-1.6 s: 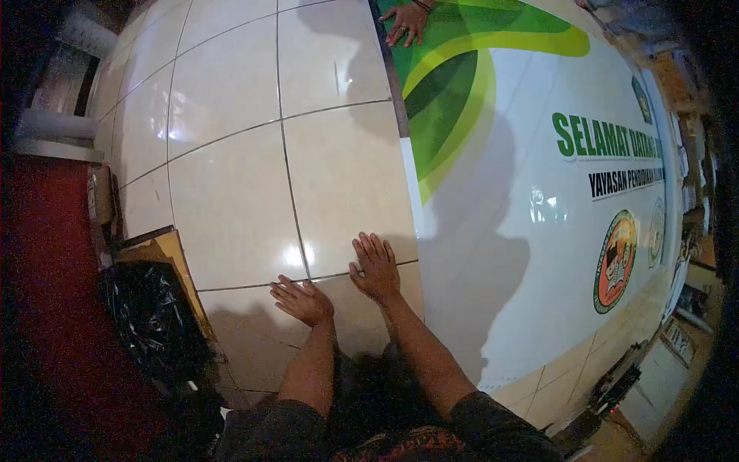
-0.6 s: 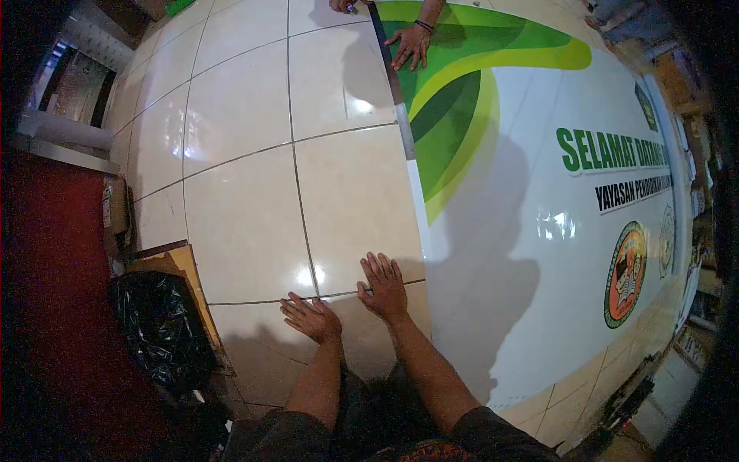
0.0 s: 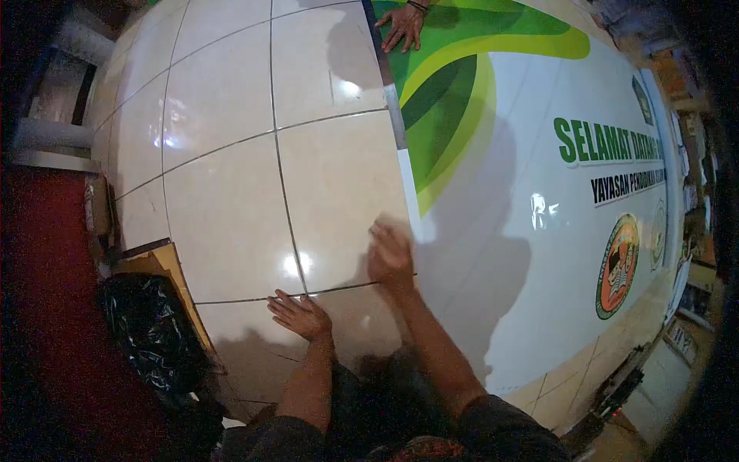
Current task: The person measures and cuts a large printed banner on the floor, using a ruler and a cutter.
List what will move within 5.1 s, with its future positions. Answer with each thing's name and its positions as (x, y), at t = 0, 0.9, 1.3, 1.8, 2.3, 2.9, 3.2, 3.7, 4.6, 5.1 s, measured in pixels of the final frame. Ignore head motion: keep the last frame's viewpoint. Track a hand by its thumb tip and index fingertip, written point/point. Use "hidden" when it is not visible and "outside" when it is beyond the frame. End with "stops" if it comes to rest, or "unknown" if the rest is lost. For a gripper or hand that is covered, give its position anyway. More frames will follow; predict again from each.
right hand: (370, 250)/(371, 234) (406, 166)/(413, 151) (422, 188)/(429, 173) (370, 230)/(368, 221) (370, 231)/(369, 224) (393, 172)/(398, 170) (390, 170)/(394, 169) (379, 192)/(382, 190) (398, 164)/(404, 166) (396, 153)/(401, 160)

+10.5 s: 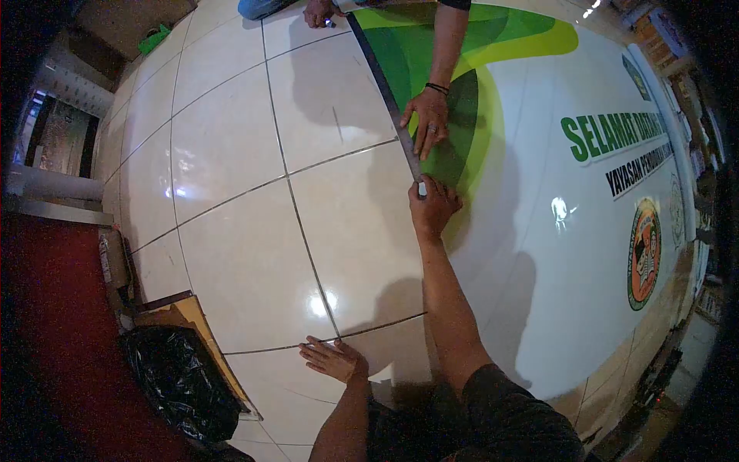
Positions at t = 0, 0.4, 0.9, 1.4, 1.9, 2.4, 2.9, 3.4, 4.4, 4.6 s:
long metal ruler: (389, 99) (390, 100) (389, 101) (389, 100) (388, 99) (386, 99) (389, 110) (389, 124) (393, 130) (396, 133)

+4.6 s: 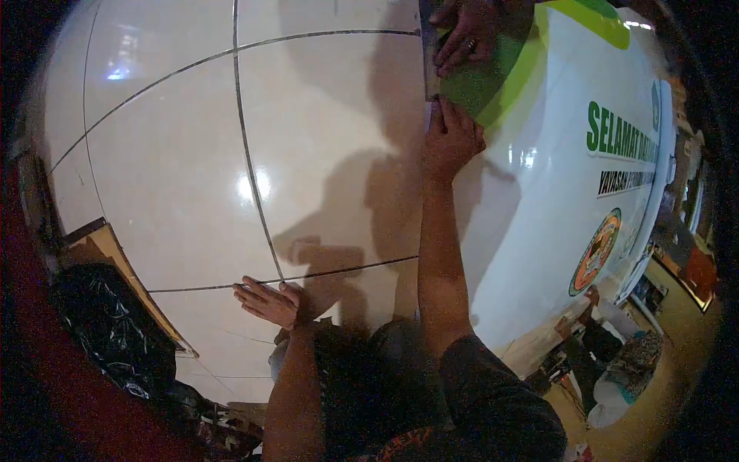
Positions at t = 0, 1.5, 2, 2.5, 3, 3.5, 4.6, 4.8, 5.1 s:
long metal ruler: (427, 28) (453, 17) stops
right hand: (434, 107)/(442, 100) (406, 155)/(412, 154) (355, 276)/(359, 272) (353, 269)/(362, 270) (350, 268)/(359, 269) (352, 267)/(360, 269) (354, 272)/(363, 270) (382, 240)/(386, 229) (440, 124)/(441, 94)

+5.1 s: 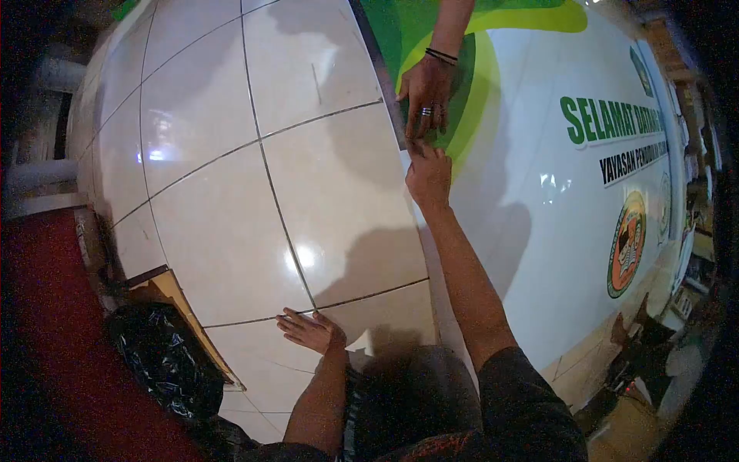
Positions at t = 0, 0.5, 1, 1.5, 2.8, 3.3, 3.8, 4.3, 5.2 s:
left hand: (314, 309)/(284, 308) (313, 309)/(284, 308) (313, 309)/(283, 309) (326, 290)/(297, 284) unknown
right hand: (415, 165)/(410, 142) (413, 166)/(406, 144) (408, 153)/(407, 147) (414, 155)/(407, 152) (405, 149)/(398, 112) stops

